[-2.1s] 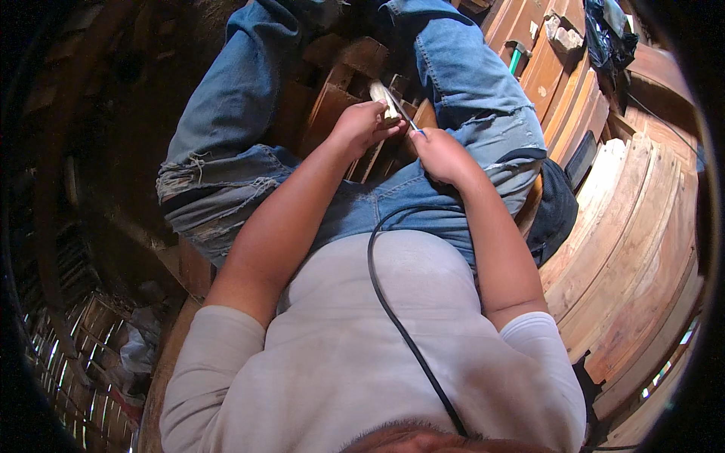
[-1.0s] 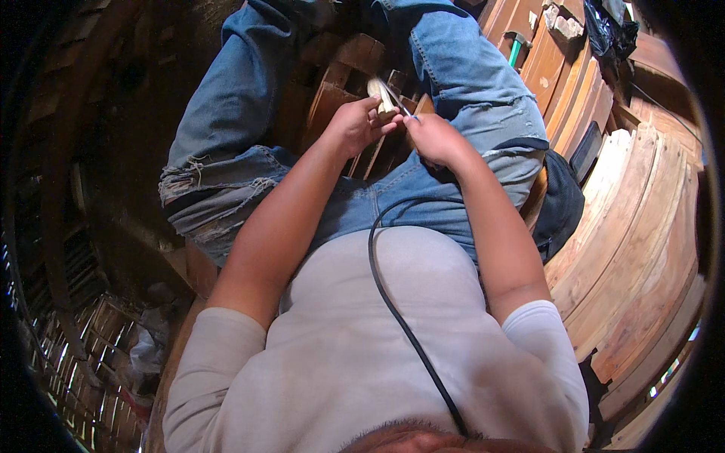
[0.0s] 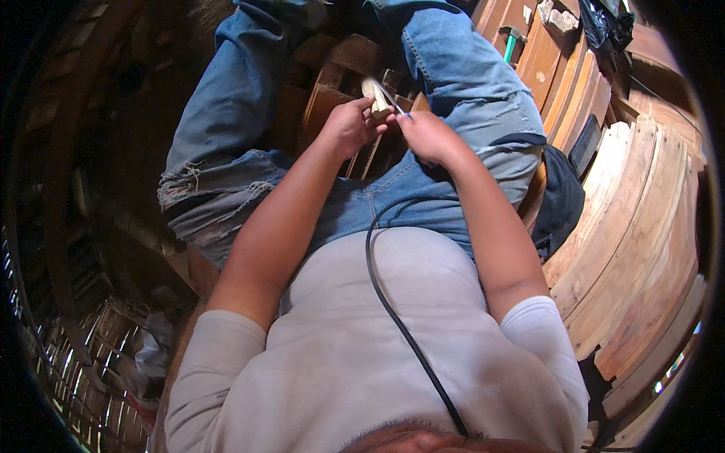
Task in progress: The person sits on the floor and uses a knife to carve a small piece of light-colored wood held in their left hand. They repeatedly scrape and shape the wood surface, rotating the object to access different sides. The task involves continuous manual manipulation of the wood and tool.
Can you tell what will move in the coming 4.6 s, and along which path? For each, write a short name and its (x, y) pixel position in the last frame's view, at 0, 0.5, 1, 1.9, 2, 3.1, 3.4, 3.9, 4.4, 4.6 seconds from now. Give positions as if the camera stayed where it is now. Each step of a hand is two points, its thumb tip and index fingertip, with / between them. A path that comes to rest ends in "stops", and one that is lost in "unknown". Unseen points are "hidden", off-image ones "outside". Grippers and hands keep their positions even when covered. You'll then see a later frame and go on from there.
blue-handled knife: (400, 110) (402, 115) (403, 116) (402, 119) (400, 112) (406, 117) (403, 113) (405, 118) (405, 127) (405, 127)
left hand: (368, 97)/(383, 102) (366, 97)/(380, 102) (375, 98)/(385, 104) (379, 96)/(385, 105) (379, 96)/(384, 105) (384, 98)/(388, 108) (384, 98)/(389, 106) (385, 96)/(390, 105) (380, 107)/(384, 112) (386, 112)/(389, 112)
right hand: (399, 117)/(404, 133) (404, 122)/(408, 137) (402, 123)/(410, 137) (402, 127)/(411, 138) (401, 125)/(410, 136) (406, 128)/(415, 139) (401, 122)/(411, 135) (403, 126)/(413, 135) (407, 136)/(418, 146) (407, 137)/(419, 146)

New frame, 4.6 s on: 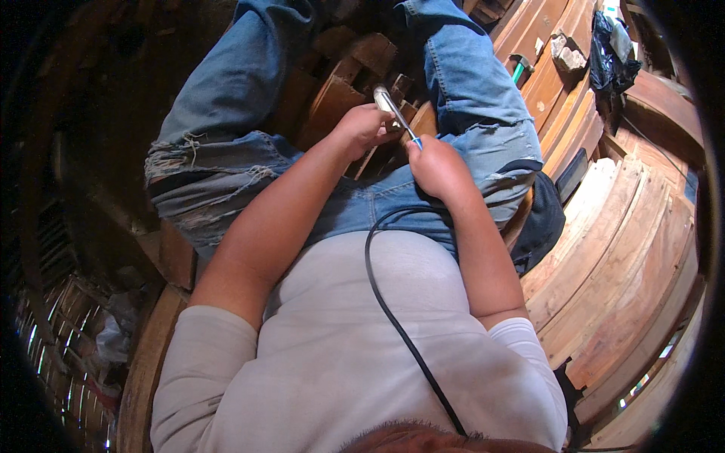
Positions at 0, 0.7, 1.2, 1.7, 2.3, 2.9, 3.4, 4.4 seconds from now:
blue-handled knife: (411, 134) (414, 130) (415, 129) (415, 132) (414, 128) (413, 127) (415, 130) (410, 119)

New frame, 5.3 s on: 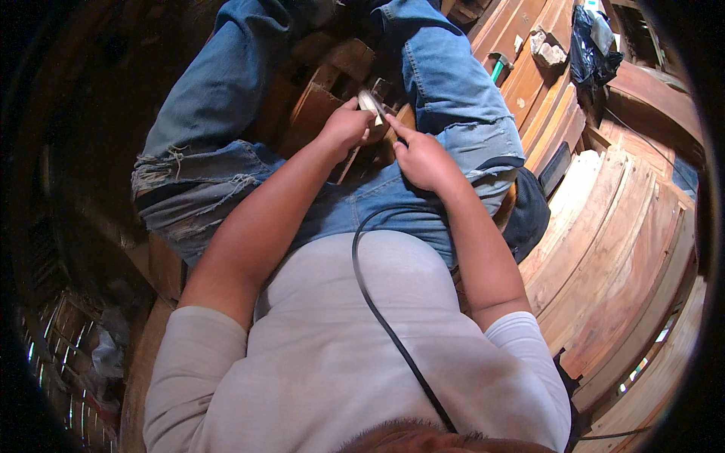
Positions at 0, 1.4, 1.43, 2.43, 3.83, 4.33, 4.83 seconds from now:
small light-colored wood piece: (369, 108) (378, 146) stops
blue-handled knife: (387, 120) (397, 152) (397, 152) (398, 156) (398, 157) (390, 150) (391, 151)
left hand: (375, 118)/(376, 108) (387, 148)/(387, 147) (387, 148)/(387, 147) (383, 150)/(384, 148) stops
right hand: (400, 146)/(390, 118) (413, 169)/(400, 149) (413, 169)/(400, 149) (413, 173)/(400, 151) (411, 168)/(396, 147) stops

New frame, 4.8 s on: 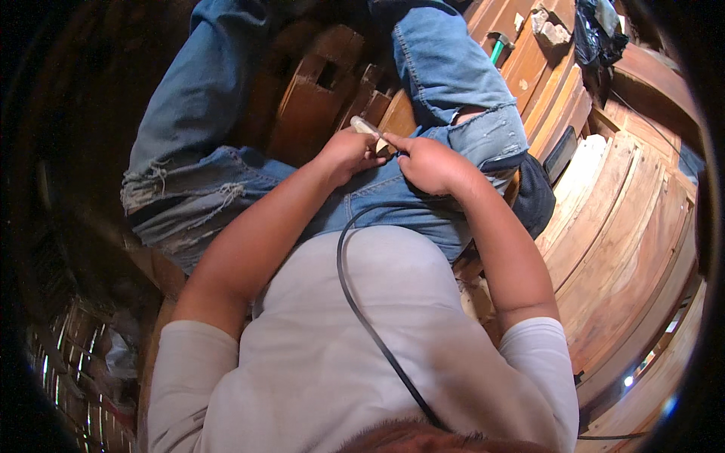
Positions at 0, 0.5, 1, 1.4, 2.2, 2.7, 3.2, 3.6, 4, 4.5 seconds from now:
small light-colored wood piece: (369, 135) (367, 135) (367, 133) (366, 130) (326, 115) (334, 132) (317, 128) (347, 122) (347, 131) (329, 157)
blue-handled knife: (385, 140) (385, 141) (387, 144) (378, 132) (369, 96) (372, 93) (364, 92) (365, 91) (357, 98) (340, 108)
left hand: (374, 135)/(376, 133) (371, 136)/(373, 135) (370, 138)/(373, 134) (368, 131)/(373, 134) (327, 114)/(333, 116) (343, 108)/(353, 124) (323, 108)/(334, 122) (349, 118)/(356, 131) (350, 132)/(346, 144) (331, 153)/(331, 161)
right hand: (404, 160)/(388, 136) (401, 160)/(384, 137) (402, 160)/(385, 136) (385, 152)/(370, 134) (375, 120)/(365, 91) (377, 124)/(362, 95) (365, 122)/(358, 105) (370, 121)/(379, 107) (365, 130)/(371, 115) (349, 143)/(350, 128)

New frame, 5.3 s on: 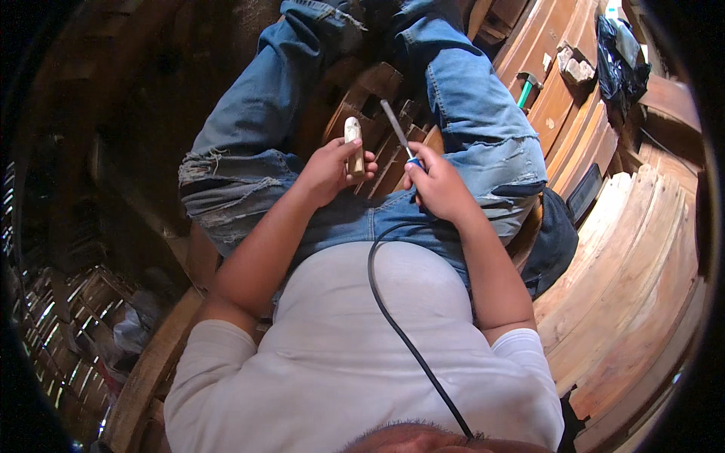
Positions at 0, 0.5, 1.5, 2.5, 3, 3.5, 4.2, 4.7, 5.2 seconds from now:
small light-colored wood piece: (353, 146) (397, 128) (407, 126) (399, 132) (405, 129) stops
blue-handled knife: (408, 148) (418, 153) (453, 139) (414, 148) (422, 146) (421, 146) (425, 140) (416, 139) (416, 136)
left hand: (355, 140)/(362, 142) (387, 132)/(395, 134) (406, 129)/(408, 141) (396, 128)/(411, 136) (404, 124)/(415, 138) (404, 124)/(412, 140) (400, 121)/(413, 137) stops
right hand: (410, 166)/(407, 150) (421, 168)/(418, 145) (455, 151)/(451, 129) (421, 161)/(414, 142) (429, 160)/(422, 141) (428, 161)/(422, 143) (429, 153)/(425, 134) (423, 154)/(415, 133) (420, 152)/(416, 131)

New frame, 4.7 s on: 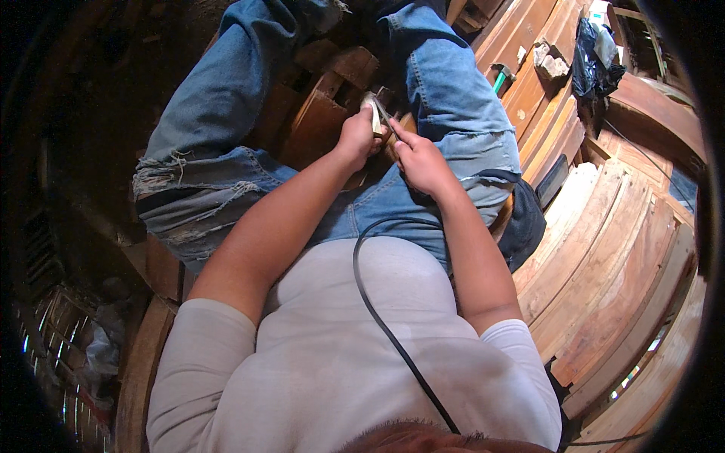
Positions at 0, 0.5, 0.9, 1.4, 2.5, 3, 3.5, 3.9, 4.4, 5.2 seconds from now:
small light-colored wood piece: (373, 116) (377, 112) (373, 112) (369, 111) (374, 110) (371, 111) (358, 115) (356, 113) (358, 113) (355, 106)
blue-handled knife: (392, 128) (392, 124) (394, 134) (392, 126) (391, 128) (401, 127) (378, 130) (378, 129) (374, 124) (369, 115)
left hand: (368, 106)/(382, 118) (370, 103)/(385, 119) (367, 104)/(381, 117) (361, 101)/(376, 113) (363, 95)/(380, 118) (363, 100)/(380, 116) (351, 104)/(368, 120) (348, 99)/(369, 116) (348, 99)/(369, 124) (347, 92)/(366, 111)
right hand: (400, 144)/(390, 121) (396, 141)/(391, 119) (400, 148)/(392, 126) (392, 136)/(386, 115) (394, 140)/(386, 120) (402, 132)/(396, 114) (388, 146)/(377, 123) (387, 144)/(376, 121) (386, 142)/(376, 120) (377, 132)/(371, 110)

